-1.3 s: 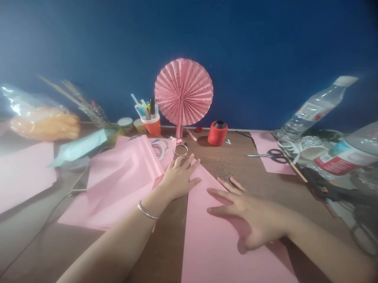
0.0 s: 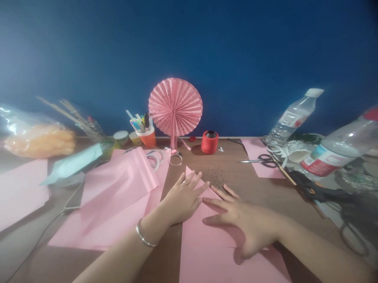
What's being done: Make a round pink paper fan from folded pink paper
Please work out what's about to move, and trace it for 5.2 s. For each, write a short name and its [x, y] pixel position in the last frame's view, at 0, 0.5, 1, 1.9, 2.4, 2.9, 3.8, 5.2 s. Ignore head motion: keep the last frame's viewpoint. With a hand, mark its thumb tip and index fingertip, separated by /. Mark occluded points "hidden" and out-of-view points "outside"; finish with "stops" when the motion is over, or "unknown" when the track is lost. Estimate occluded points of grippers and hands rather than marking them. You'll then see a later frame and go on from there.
folded pink paper sheet: [220, 242] [220, 241] [220, 243] [221, 259] [219, 253] [216, 243] [207, 162] [196, 162]
black-handled scissors: [260, 161] [260, 161] [260, 161] [260, 161] [260, 161] [260, 161] hidden [242, 166]
left hand: [201, 196]/[209, 182] [202, 200]/[208, 187] [201, 200]/[210, 184] [200, 194]/[200, 173] [201, 197]/[193, 169] [198, 195]/[199, 171] [170, 168]/[172, 169] [178, 161]/[174, 163]
right hand: [243, 262]/[206, 221] [224, 223]/[209, 188] [221, 221]/[212, 190] outside/[270, 250] [277, 262]/[269, 251] [247, 224]/[247, 227] unknown

